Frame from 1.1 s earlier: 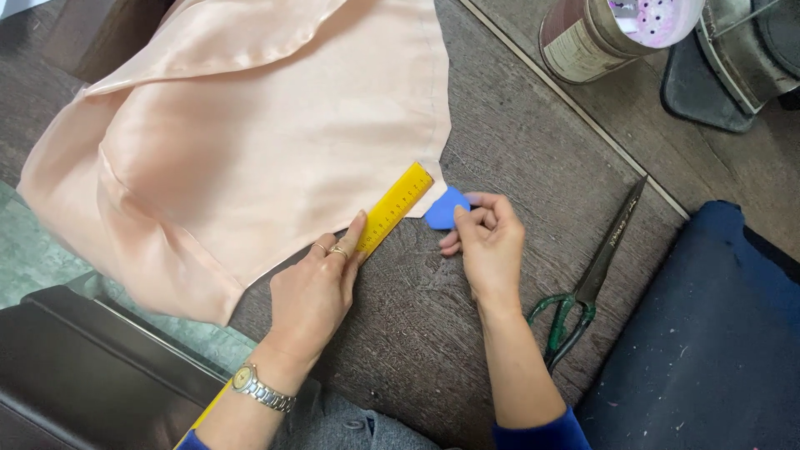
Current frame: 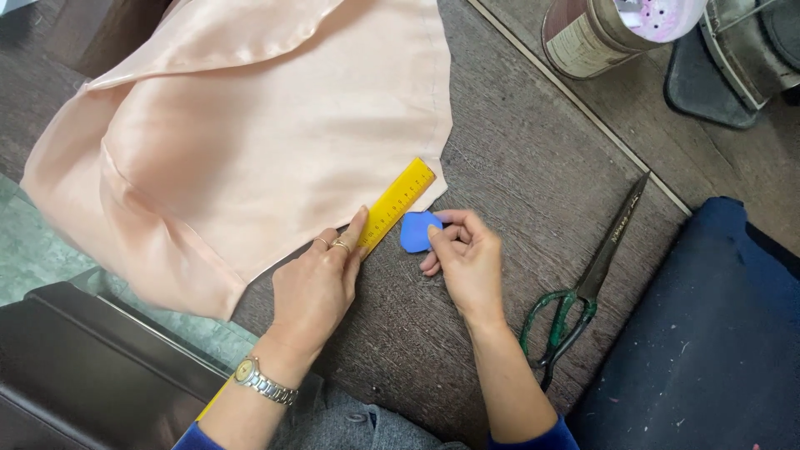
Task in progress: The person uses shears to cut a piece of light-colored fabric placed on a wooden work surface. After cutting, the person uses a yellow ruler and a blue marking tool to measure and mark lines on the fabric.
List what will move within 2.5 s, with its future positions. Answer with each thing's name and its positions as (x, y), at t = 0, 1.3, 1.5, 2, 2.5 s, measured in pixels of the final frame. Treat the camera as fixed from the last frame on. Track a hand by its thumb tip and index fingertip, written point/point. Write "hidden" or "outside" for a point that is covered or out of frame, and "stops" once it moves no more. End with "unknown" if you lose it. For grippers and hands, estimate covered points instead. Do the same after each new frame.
yellow ruler: (382, 214) (308, 176) (279, 128) (347, 143) (357, 167)
blue tailor's chalk: (419, 231) (450, 198) (450, 195) (463, 190) (464, 191)
left hand: (361, 254)/(364, 210) (293, 217)/(283, 166) (263, 161)/(266, 109) (306, 148)/(340, 126) (320, 171)/(351, 143)
right hand: (432, 229)/(433, 218) (464, 204)/(464, 202) (460, 204)/(463, 201) (472, 198)/(476, 196) (474, 194)/(474, 199)

